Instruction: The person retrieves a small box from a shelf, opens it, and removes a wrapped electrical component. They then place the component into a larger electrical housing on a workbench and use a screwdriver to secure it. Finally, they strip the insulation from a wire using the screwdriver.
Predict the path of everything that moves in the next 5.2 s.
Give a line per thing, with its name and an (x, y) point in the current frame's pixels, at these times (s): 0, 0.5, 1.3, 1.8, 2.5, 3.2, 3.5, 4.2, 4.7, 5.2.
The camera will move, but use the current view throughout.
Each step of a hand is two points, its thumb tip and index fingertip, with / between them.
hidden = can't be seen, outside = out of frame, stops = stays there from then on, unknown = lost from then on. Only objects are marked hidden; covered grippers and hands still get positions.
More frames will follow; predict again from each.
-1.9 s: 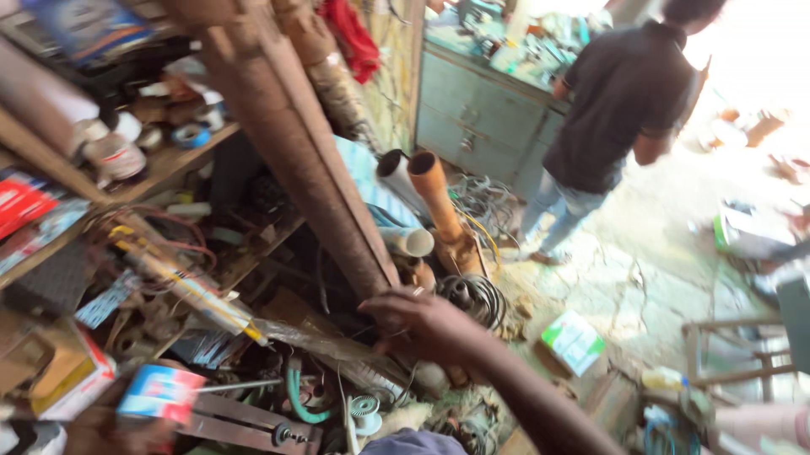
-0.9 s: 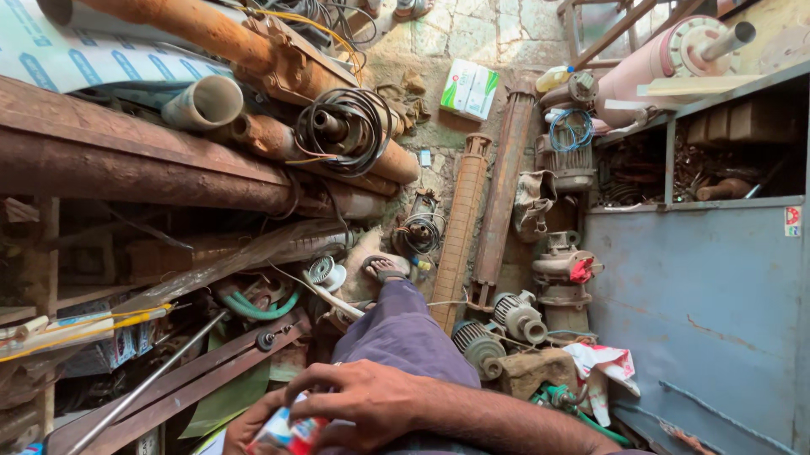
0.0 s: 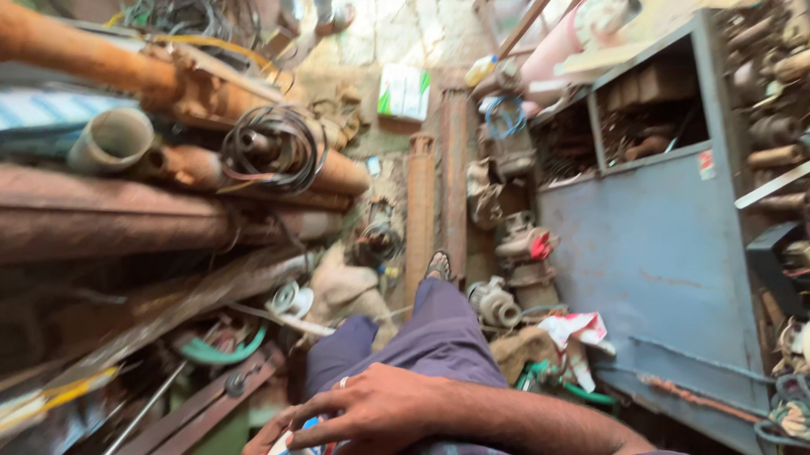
small red and blue cardboard box: (308, 436) (433, 308) (567, 165) (500, 96) outside hidden hidden hidden hidden hidden
left hand: (310, 429)/(318, 392) (440, 305)/(441, 285) (559, 158)/(562, 152) (481, 58)/(501, 77) outside outside outside outside outside outside
right hand: outside/(296, 443) (464, 314)/(441, 301) (596, 175)/(602, 137) (506, 110)/(507, 69) outside outside outside outside outside outside

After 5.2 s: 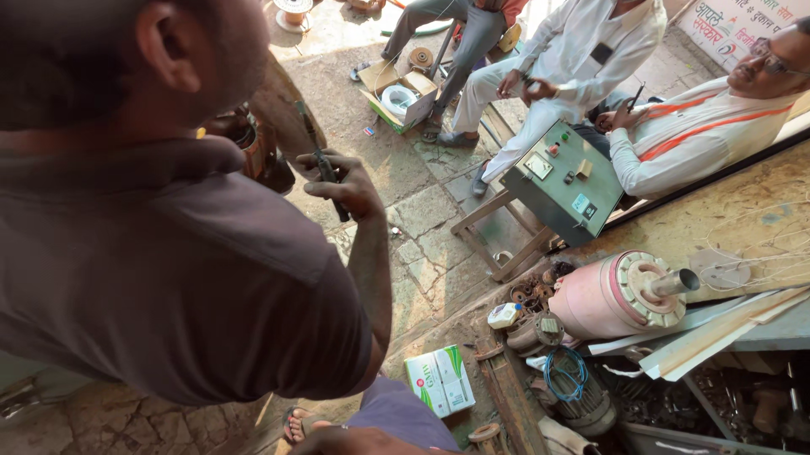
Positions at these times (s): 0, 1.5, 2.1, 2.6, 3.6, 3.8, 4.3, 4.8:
left hand: (284, 242)/(234, 171) outside outside outside outside outside outside outside
right hand: (291, 450)/(270, 421) (299, 439)/(275, 422) outside outside outside outside outside outside

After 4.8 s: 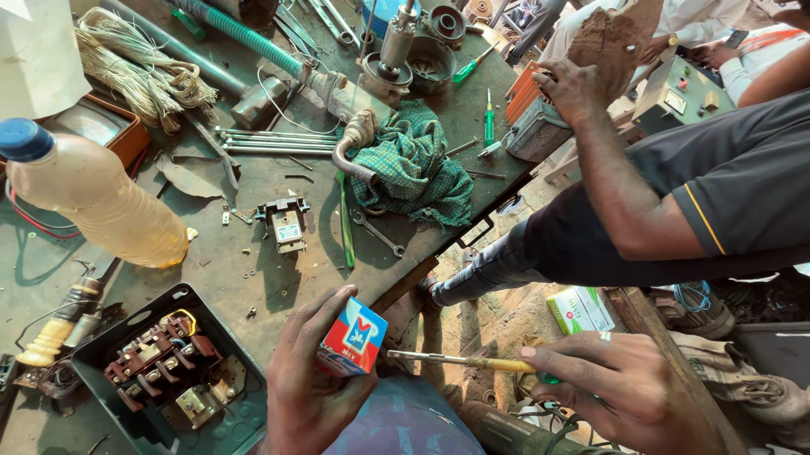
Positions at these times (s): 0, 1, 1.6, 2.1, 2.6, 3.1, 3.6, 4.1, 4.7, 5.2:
small red and blue cardboard box: (352, 337) (351, 335) (349, 330) (346, 324) (338, 323) (306, 311) (326, 334) (230, 347) (289, 346) (304, 349)
long green-handled screwdriver: (487, 363) (485, 371) (481, 362) (475, 360) (455, 365) (407, 370) (397, 343) (347, 299) (319, 261) (319, 261)
left hand: (367, 366)/(344, 291) (366, 362)/(345, 287) (366, 361)/(341, 279) (361, 351)/(330, 276) (364, 343)/(310, 280) (346, 317)/(259, 280) (354, 329)/(272, 304) (291, 340)/(193, 326) (317, 359)/(245, 314) (327, 361)/(260, 309)
right hand: (544, 396)/(531, 351) (549, 413)/(530, 362) (544, 397)/(518, 351) (531, 392)/(502, 343) (487, 395)/(468, 352) (419, 402)/(420, 366) (403, 380)/(399, 362) (359, 319)/(360, 296) (334, 338)/(295, 335) (353, 353)/(319, 349)

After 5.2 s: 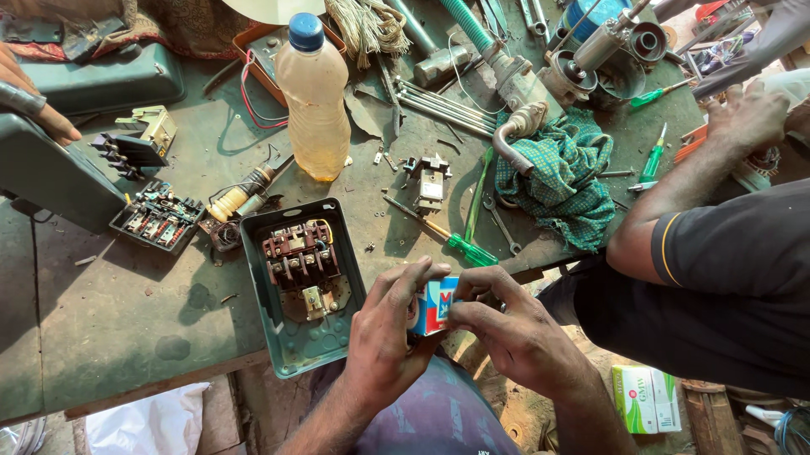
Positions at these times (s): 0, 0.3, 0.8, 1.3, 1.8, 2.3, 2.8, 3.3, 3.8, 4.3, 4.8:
small red and blue cardboard box: (435, 306) (439, 310) (446, 327) (443, 328) (437, 309) (452, 350) (463, 363) (464, 347) (468, 350) (468, 356) (466, 376)
left hand: (448, 325)/(424, 254) (449, 332)/(427, 255) (457, 355)/(441, 267) (463, 357)/(438, 269) (450, 333)/(424, 281) (451, 384)/(454, 272) (447, 407)/(473, 291) (450, 390)/(481, 307) (455, 393)/(479, 313) (460, 394)/(472, 307) (472, 402)/(467, 327)
right hand: (470, 329)/(449, 312) (483, 337)/(450, 329) (480, 353)/(466, 340) (475, 350)/(473, 336) (452, 375)/(448, 351) (478, 369)/(458, 340) (517, 364)/(517, 320) (505, 355)/(482, 347) (492, 415)/(513, 388) (484, 426)/(487, 360) (485, 440)/(472, 343)

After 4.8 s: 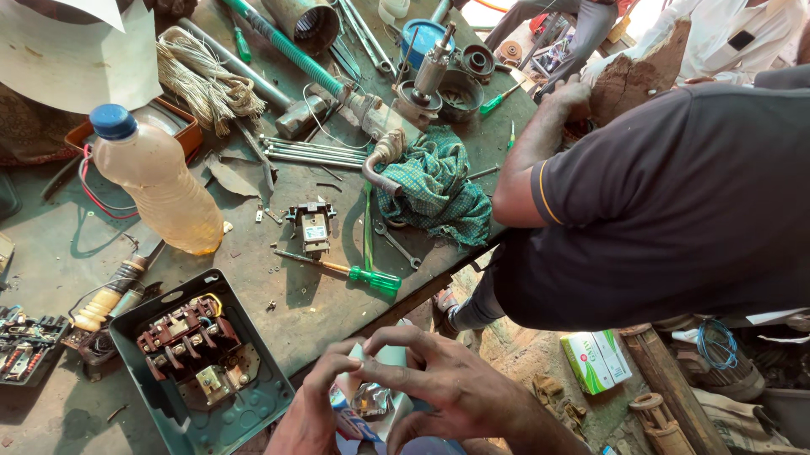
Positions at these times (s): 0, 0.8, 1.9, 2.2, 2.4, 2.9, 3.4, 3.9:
small red and blue cardboard box: (364, 402) (356, 372) (389, 343) hidden hidden hidden hidden hidden
plastic-wrapped electrical component: (372, 401) (390, 353) (439, 315) (399, 335) (394, 341) (399, 333) (369, 337) (299, 361)
left hand: (384, 424)/(354, 355) (385, 390)/(365, 324) (424, 371)/(386, 295) (404, 340)/(395, 320) (410, 340)/(396, 317) (392, 334)/(387, 325) (349, 328)/(358, 329) (266, 352)/(284, 355)
right hand: outside/(357, 368) (377, 390)/(375, 325) (442, 338)/(440, 301) (427, 345)/(422, 326) (424, 338)/(420, 331) (423, 310)/(415, 307) (394, 332)/(390, 320) (340, 383)/(336, 353)

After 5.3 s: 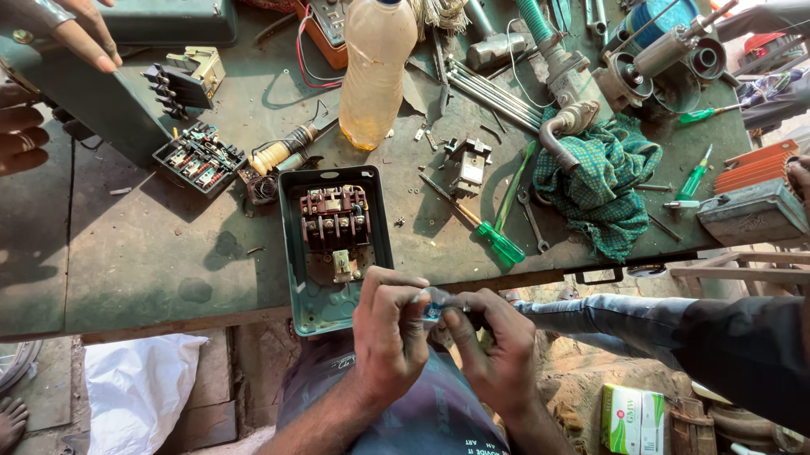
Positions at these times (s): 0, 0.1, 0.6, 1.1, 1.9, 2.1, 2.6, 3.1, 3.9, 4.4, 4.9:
long green-handled screwdriver: (475, 220) (475, 220) (475, 220) (474, 221) (473, 327) (459, 336) (454, 335) (434, 334) (651, 263) (477, 235) (480, 223)
plastic-wrapped electrical component: (433, 310) (433, 311) (444, 307) (420, 290) (408, 257) (405, 255) (394, 249) (409, 259) (462, 316) (440, 302) (434, 305)
left hand: (421, 290)/(416, 292) (417, 287)/(414, 290) (429, 287)/(434, 276) (444, 309)/(419, 274) (419, 260)/(428, 241) (415, 264)/(428, 240) (397, 249)/(396, 222) (410, 250)/(419, 227) (426, 278)/(437, 238) (430, 275)/(446, 256) (436, 277)/(429, 278)
right hand: (452, 314)/(453, 306) (454, 317)/(450, 312) (478, 320)/(466, 315) (485, 245)/(497, 233) (500, 364)/(495, 333) (479, 367)/(474, 338) (473, 374)/(467, 343) (439, 374)/(433, 352) (580, 306)/(574, 284) (482, 264)/(490, 240) (463, 298)/(460, 289)

